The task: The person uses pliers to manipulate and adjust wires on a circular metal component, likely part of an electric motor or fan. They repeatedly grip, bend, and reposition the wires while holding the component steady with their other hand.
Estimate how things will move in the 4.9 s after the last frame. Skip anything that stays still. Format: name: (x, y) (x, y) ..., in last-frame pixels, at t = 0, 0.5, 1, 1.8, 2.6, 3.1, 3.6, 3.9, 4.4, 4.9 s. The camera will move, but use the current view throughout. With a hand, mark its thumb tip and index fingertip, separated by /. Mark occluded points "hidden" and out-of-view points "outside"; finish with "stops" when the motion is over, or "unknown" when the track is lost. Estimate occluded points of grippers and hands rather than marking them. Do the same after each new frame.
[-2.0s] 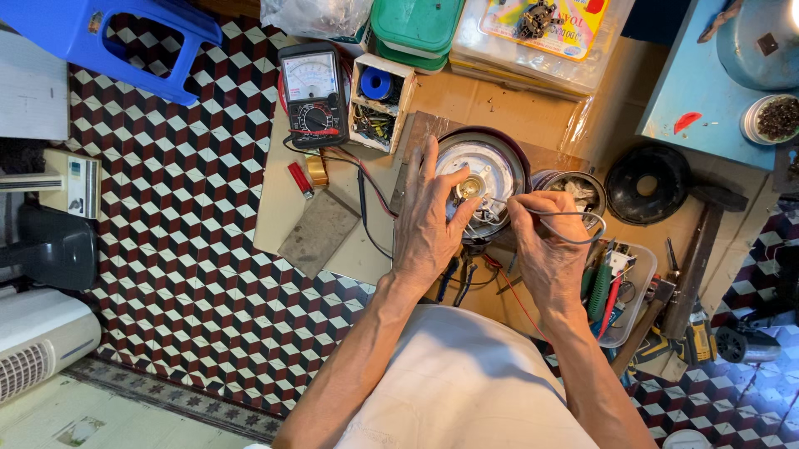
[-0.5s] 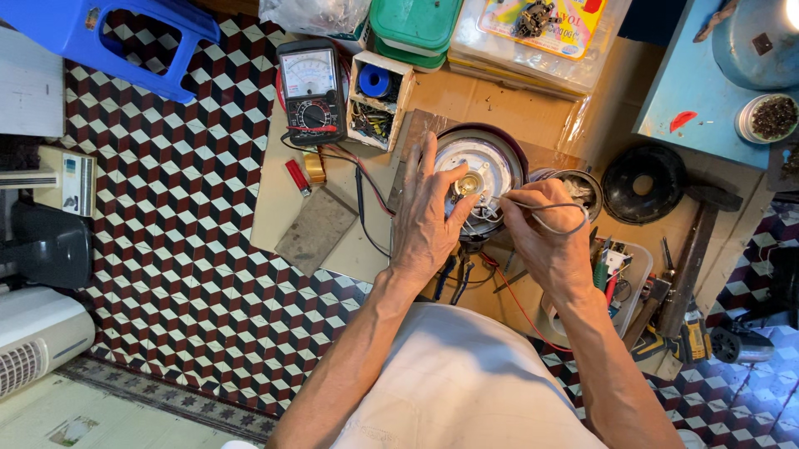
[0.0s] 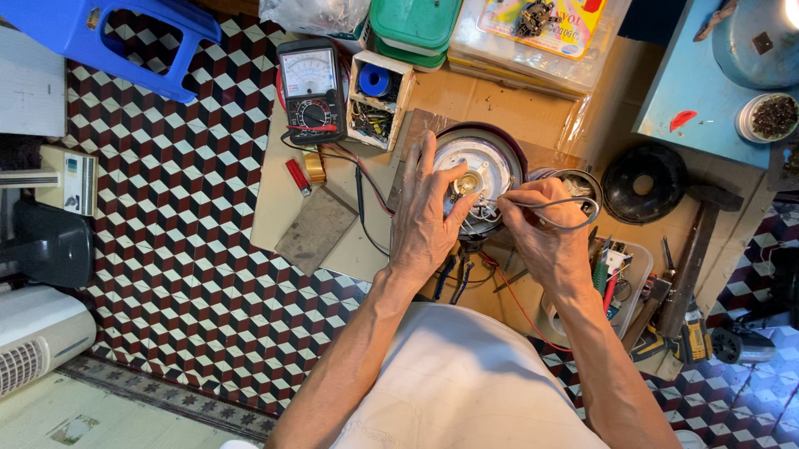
electric kettle with exposed round metal base: (473, 178) (473, 178) (474, 178) (474, 178) (472, 171) (467, 161) (468, 163) (469, 162) (471, 162) (488, 162)
bent metal rod tool: (562, 203) (560, 203) (563, 199) (559, 200) (693, 284) hidden hidden hidden hidden hidden
left hand: (475, 202)/(463, 168) (476, 201)/(464, 167) (477, 201)/(463, 168) (476, 200)/(463, 167) (473, 192)/(464, 158) (467, 179)/(454, 150) (467, 181)/(454, 151) (470, 181)/(455, 151) (472, 180)/(459, 150) (489, 178)/(476, 150)
right hand: (500, 207)/(502, 200) (500, 206)/(502, 201) (500, 205)/(503, 200) (500, 201)/(501, 197) (639, 293)/(631, 288) (613, 304)/(615, 308) (648, 309)/(657, 298) (650, 276)/(653, 259) (659, 279)/(650, 257) (683, 280)/(691, 271)

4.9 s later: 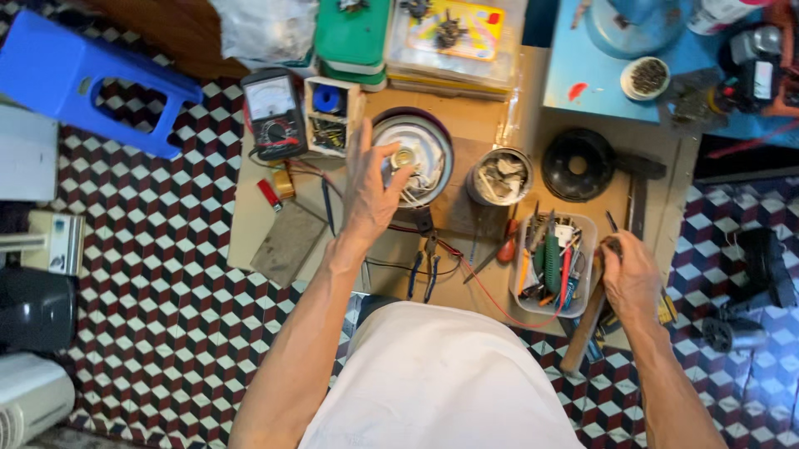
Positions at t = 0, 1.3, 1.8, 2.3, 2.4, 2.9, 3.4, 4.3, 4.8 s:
red and black long-nose pliers: hidden (480, 195) (455, 223) (449, 217) (449, 216) (432, 224) (425, 223) (440, 212) (449, 209)
left hand: (410, 171)/(395, 148) (418, 189)/(368, 125) (392, 189)/(365, 155) (389, 184)/(366, 147) (389, 184)/(366, 147) (388, 184)/(366, 146) (405, 201)/(361, 144) (400, 190)/(365, 150) (400, 191)/(364, 148)
right hand: (606, 248)/(609, 238) (470, 202)/(474, 222) (452, 227)/(450, 245) (446, 220)/(446, 237) (444, 217)/(443, 233) (433, 224)/(428, 241) (423, 221)/(412, 235) (441, 208)/(434, 231) (455, 204)/(452, 226)

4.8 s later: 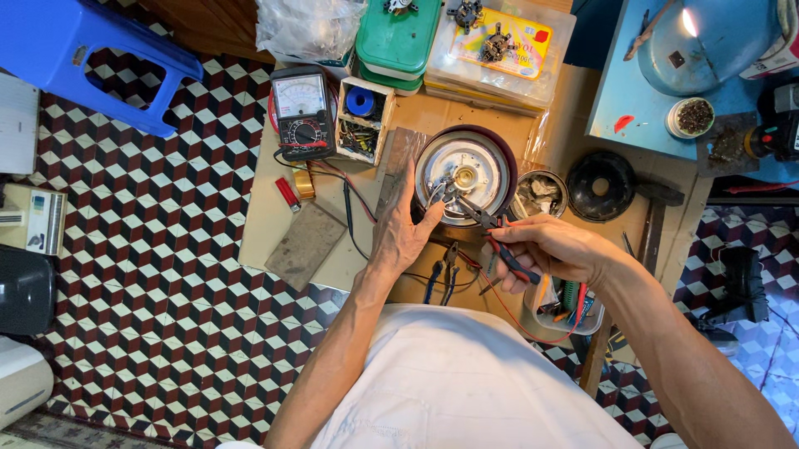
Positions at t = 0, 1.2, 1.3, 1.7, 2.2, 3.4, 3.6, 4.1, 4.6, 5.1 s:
red and black long-nose pliers: (493, 231) (490, 234) (491, 232) (451, 232) (490, 231) (479, 237) (489, 235) (472, 240) (471, 238) (490, 235)
right hand: (501, 226)/(495, 247) (495, 232)/(489, 254) (492, 231)/(494, 256) (454, 234)/(435, 247) (494, 228)/(489, 253) (487, 234)/(477, 257) (492, 233)/(488, 260) (474, 238)/(467, 263) (477, 232)/(459, 254) (495, 233)/(492, 260)

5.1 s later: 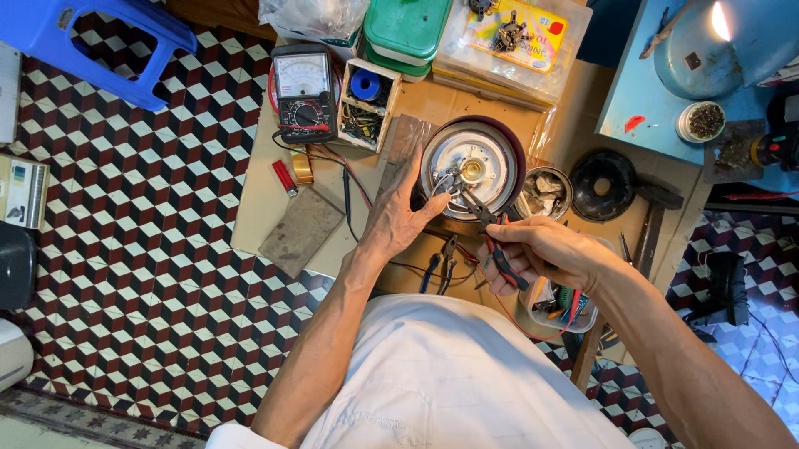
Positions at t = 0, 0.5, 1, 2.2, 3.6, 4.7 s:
red and black long-nose pliers: (494, 227) (482, 228) (472, 230) (482, 228) (495, 229) (472, 231)
right hand: (500, 225)/(495, 253) (487, 224)/(481, 250) (476, 228)/(455, 246) (487, 223)/(473, 248) (496, 226)/(495, 250) (476, 229)/(458, 247)

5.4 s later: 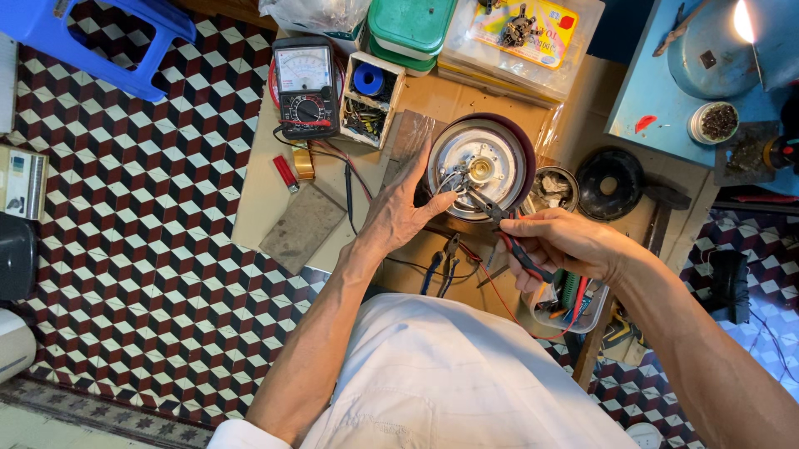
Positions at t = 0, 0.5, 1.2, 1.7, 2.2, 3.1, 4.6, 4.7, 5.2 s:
red and black long-nose pliers: (504, 224) (486, 228) (465, 229) (492, 223) (505, 222) (469, 227) (464, 226) (472, 227) (500, 224)
right hand: (508, 220)/(506, 248) (484, 223)/(482, 252) (467, 225)/(443, 240) (494, 220)/(490, 252) (501, 220)/(506, 246) (466, 223)/(447, 238) (464, 220)/(445, 237) (474, 221)/(456, 243) (496, 222)/(500, 248)

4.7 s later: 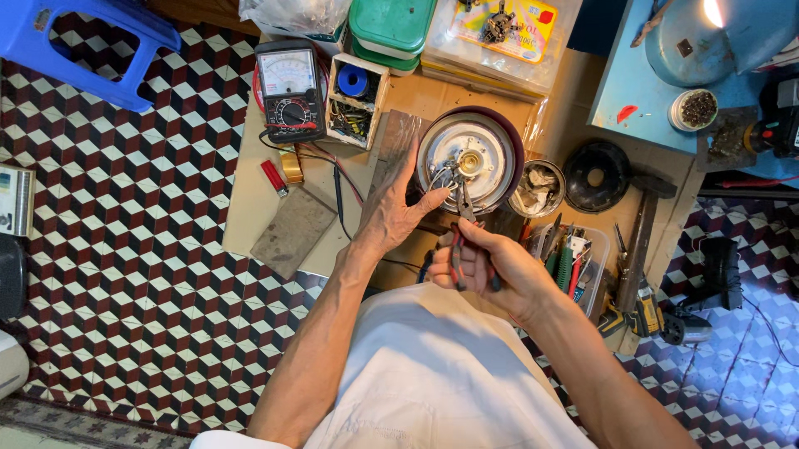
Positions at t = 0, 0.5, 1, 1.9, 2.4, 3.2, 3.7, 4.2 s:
red and black long-nose pliers: (467, 226) (495, 222) (450, 224) (495, 225) (470, 230) (489, 226) (498, 223) (460, 229)
right hand: (468, 220)/(451, 242) (490, 220)/(496, 245) (454, 215)/(435, 232) (493, 226)/(503, 254) (467, 223)/(460, 249) (486, 223)/(485, 251) (494, 223)/(502, 251) (459, 224)/(445, 246)

